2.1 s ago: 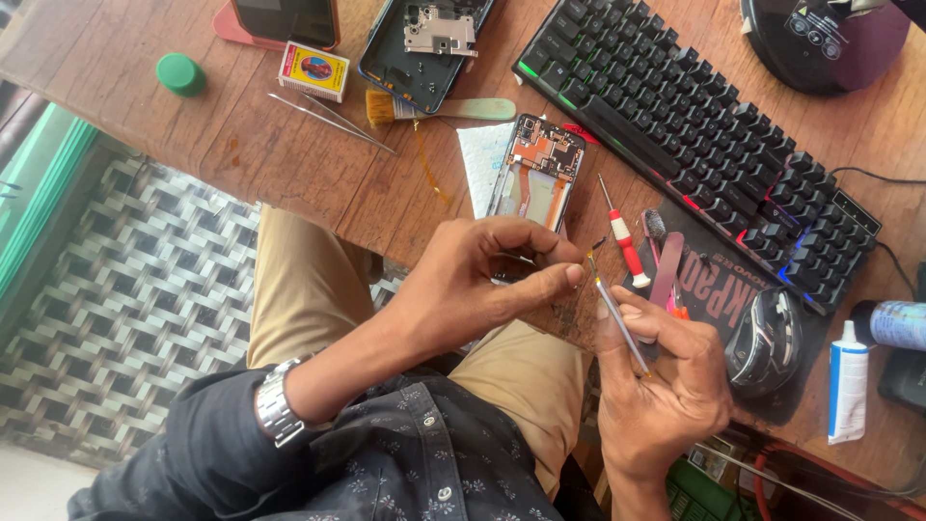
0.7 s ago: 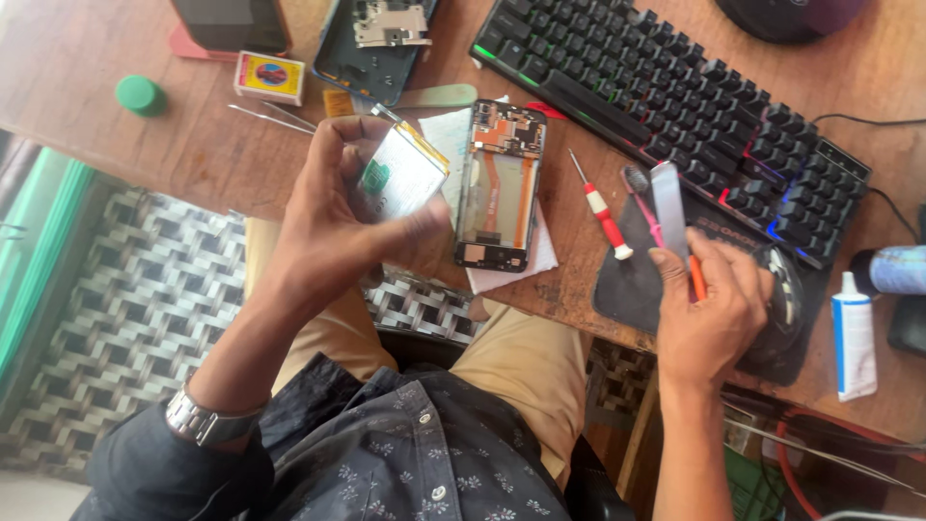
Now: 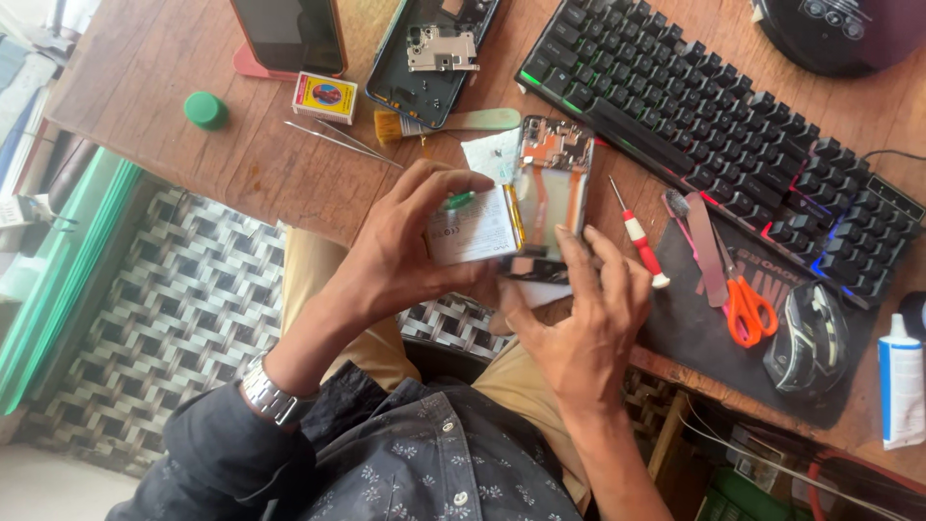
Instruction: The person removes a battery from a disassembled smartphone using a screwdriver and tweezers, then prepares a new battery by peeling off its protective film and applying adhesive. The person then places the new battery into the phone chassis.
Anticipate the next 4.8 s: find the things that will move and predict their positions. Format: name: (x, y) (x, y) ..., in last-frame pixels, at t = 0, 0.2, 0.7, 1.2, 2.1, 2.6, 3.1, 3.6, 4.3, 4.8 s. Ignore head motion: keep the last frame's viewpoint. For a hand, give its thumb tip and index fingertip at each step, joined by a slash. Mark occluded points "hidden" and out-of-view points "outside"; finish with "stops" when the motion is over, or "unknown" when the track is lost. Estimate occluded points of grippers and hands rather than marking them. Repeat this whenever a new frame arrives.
phone battery: (475, 226) (483, 235) (484, 249) (478, 260) (461, 260) stops
open smartphone chassis: (550, 198) (563, 199) (577, 206) stops
curved metal tweezers: (347, 142) (347, 142) (347, 142) (318, 140) (566, 311) (538, 323) (534, 320) (527, 319) (526, 315) (547, 314)
left hand: (479, 266)/(483, 182) (482, 280)/(495, 194) (473, 294)/(502, 210) (488, 301)/(490, 200) (460, 309)/(478, 232) (470, 302)/(477, 229) (468, 303)/(477, 232) stops
right hand: (510, 284)/(566, 230) (530, 289)/(582, 235) (557, 230)/(567, 194) (352, 163)/(365, 142) (556, 326)/(566, 302) (528, 326)/(544, 312) (525, 325)/(542, 311) (520, 323)/(539, 310) (520, 321)/(537, 312) (536, 310)/(555, 307)

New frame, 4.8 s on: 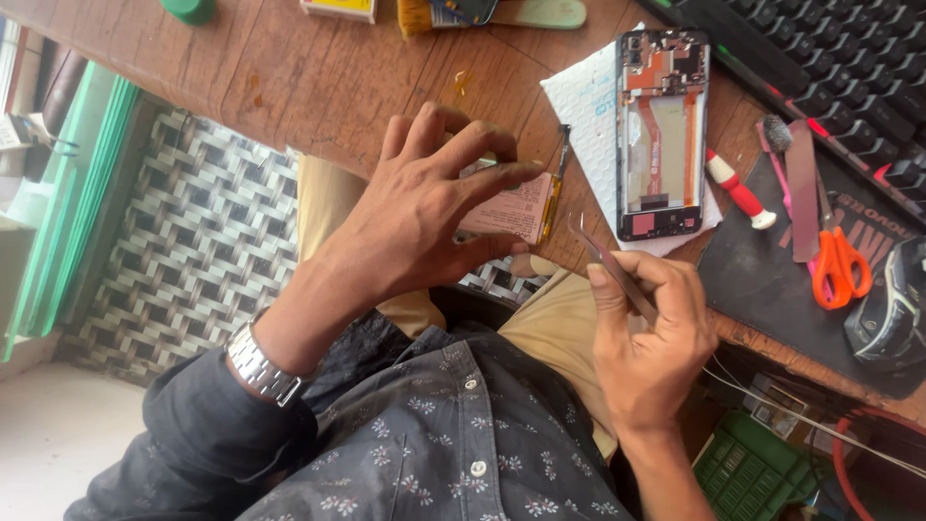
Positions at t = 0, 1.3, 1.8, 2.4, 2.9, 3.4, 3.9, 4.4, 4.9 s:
curved metal tweezers: (615, 271) (591, 289) stops
right hand: (598, 265)/(622, 261) (570, 283)/(590, 275) (573, 285)/(595, 277) stops

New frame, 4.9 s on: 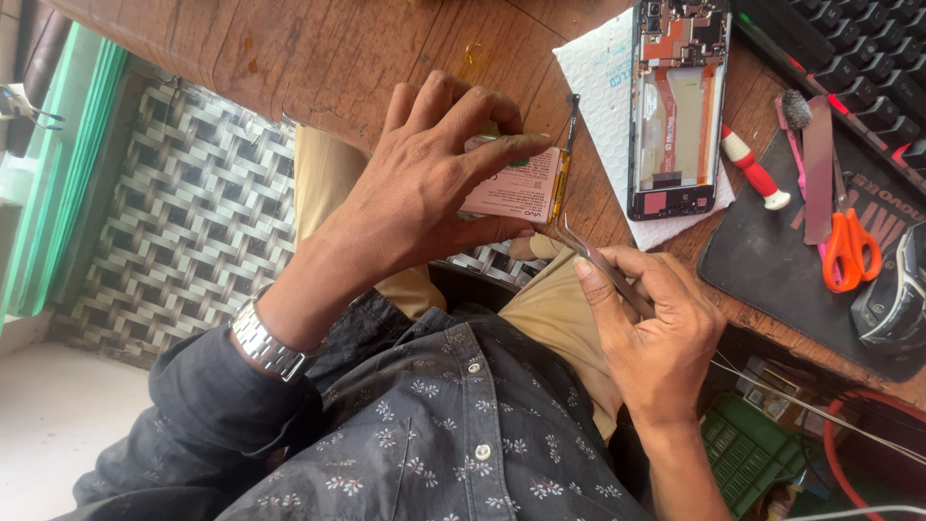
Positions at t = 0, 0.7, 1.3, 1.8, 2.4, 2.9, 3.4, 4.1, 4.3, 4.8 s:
phone battery: (515, 181) (515, 181) (515, 181) (512, 181) (517, 189) (529, 196) (533, 196) (556, 210) stops
curved metal tweezers: (609, 271) (606, 265) (605, 260) (630, 249) (592, 247) (617, 248) (621, 244) (600, 254) (613, 253) (664, 249)
left hand: (525, 243)/(548, 146) (525, 242)/(544, 146) (523, 239)/(543, 144) (521, 234)/(539, 145) (533, 237)/(538, 140) (547, 242)/(547, 140) (550, 246)/(560, 147) (571, 263)/(574, 165) (570, 259)/(574, 163) (581, 259)/(559, 165)
right hand: (584, 264)/(609, 256) (582, 261)/(605, 248) (584, 254)/(606, 243) (611, 244)/(631, 243) (574, 241)/(583, 209) (587, 235)/(601, 218) (591, 233)/(601, 213) (573, 237)/(609, 215) (591, 232)/(627, 215) (631, 228)/(631, 225)

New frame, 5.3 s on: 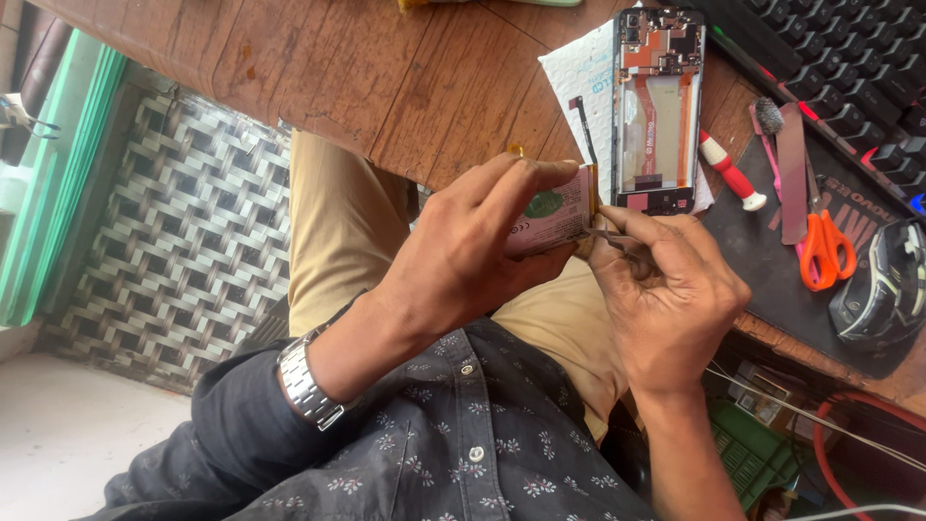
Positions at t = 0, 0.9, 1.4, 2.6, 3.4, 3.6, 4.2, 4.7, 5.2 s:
phone battery: (550, 211) (545, 217) (546, 217) (554, 221) (565, 227) (560, 225) (576, 244) (551, 223) (561, 216)
curved metal tweezers: (625, 246) (665, 231) (654, 240) (641, 234) (700, 198) (696, 192) (688, 172) (668, 136) (687, 174)
left hand: (564, 252)/(565, 173) (570, 261)/(542, 177) (567, 258)/(539, 180) (567, 254)/(551, 187) (586, 263)/(563, 185) (586, 270)/(557, 186) (587, 227)/(569, 162) (547, 157)/(549, 179) (547, 154)/(550, 162)
right hand: (600, 236)/(616, 202) (611, 217)/(618, 214) (613, 217)/(623, 196) (603, 209)/(617, 181) (630, 203)/(631, 194) (637, 201)/(634, 190) (651, 197)/(633, 197) (627, 149)/(604, 166) (623, 184)/(625, 182)

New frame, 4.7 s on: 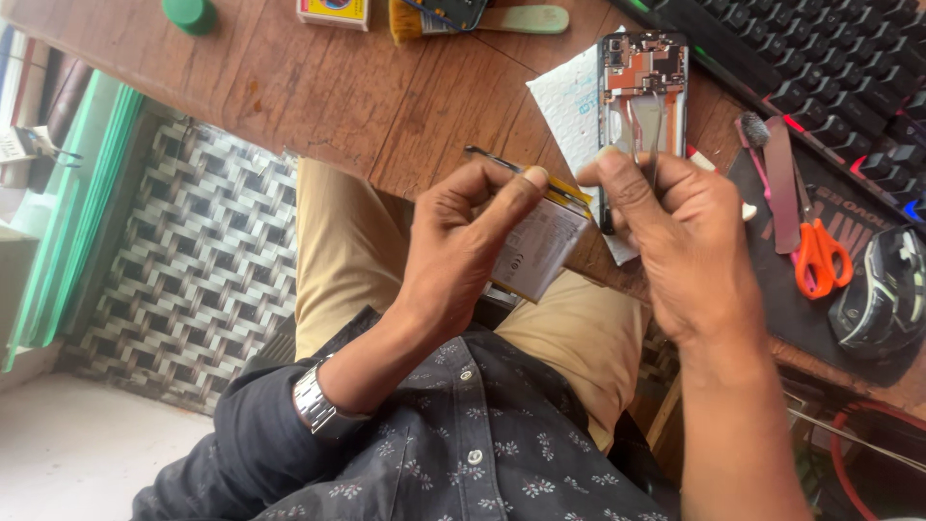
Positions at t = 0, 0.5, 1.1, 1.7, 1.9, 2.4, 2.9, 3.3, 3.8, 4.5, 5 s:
phone battery: (538, 240) (548, 234) (545, 248) (574, 351) (585, 378) (588, 239) (584, 215) (600, 241) (638, 192) (637, 181) (636, 181)
open smartphone chassis: (642, 119) (642, 119) (642, 119) (642, 119) (642, 119) (641, 131) (638, 129) (626, 136) (620, 143) stops
curved metal tweezers: (645, 156) (666, 191) (668, 217) (731, 313) (747, 344) (693, 236) (687, 224) (684, 235) (727, 210) (725, 172) (691, 208)
left hand: (532, 178)/(536, 199) (531, 177)/(536, 183) (525, 182)/(523, 196) (581, 284)/(583, 286) (590, 311)/(583, 321) (577, 173)/(579, 178) (562, 153)/(566, 154) (589, 178)/(593, 180) (628, 136)/(624, 143) (616, 135)/(585, 108) (611, 137)/(587, 133)
right hand: (607, 169)/(588, 185) (606, 202)/(608, 199) (619, 209)/(609, 219) (657, 300)/(659, 317) (670, 327)/(667, 346) (634, 223)/(716, 198) (617, 228)/(702, 207) (635, 243)/(681, 230) (704, 214)/(725, 186) (715, 178)/(730, 138) (688, 194)/(704, 184)

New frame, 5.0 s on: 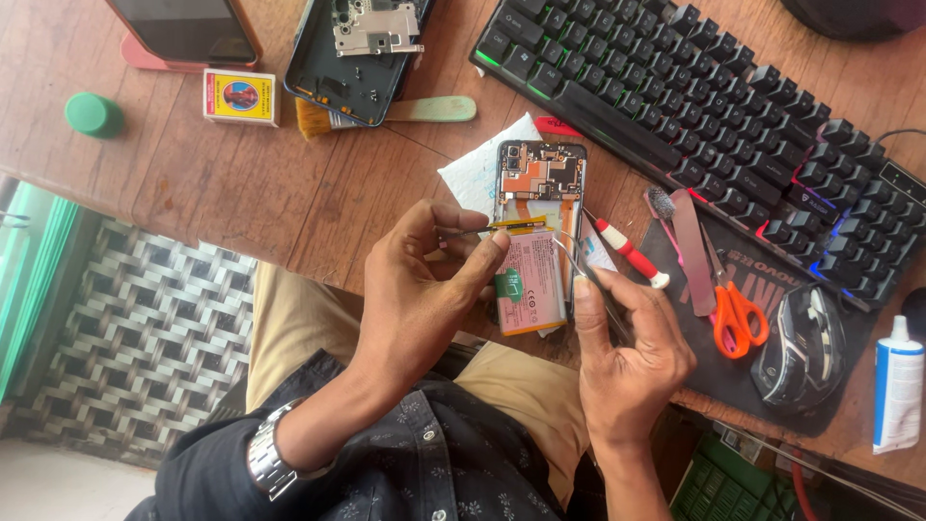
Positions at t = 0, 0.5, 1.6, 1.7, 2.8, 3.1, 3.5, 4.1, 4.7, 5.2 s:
phone battery: (530, 278) (533, 281) (533, 281) (535, 284) (538, 296) (538, 295) (546, 285) (553, 262) (572, 283) (575, 257)
curved metal tweezers: (596, 289) (584, 295) (574, 288) (576, 289) (682, 293) (673, 286) stops
left hand: (501, 239)/(484, 229) (509, 251)/(487, 246) (507, 253)/(483, 248) (509, 250)/(486, 245) (499, 255)/(493, 248) (499, 246)/(494, 246) (504, 220)/(484, 234) (493, 232)/(471, 219) (565, 269)/(495, 229) (570, 263)/(534, 247)
right hand: (583, 285)/(599, 273) (565, 284)/(585, 270) (557, 279)/(574, 269) (567, 279)/(582, 271) (683, 342)/(716, 328) (647, 362)/(674, 345) (602, 350)/(640, 330) (690, 296)/(720, 260) (596, 371)/(680, 311) (562, 297)/(617, 262)

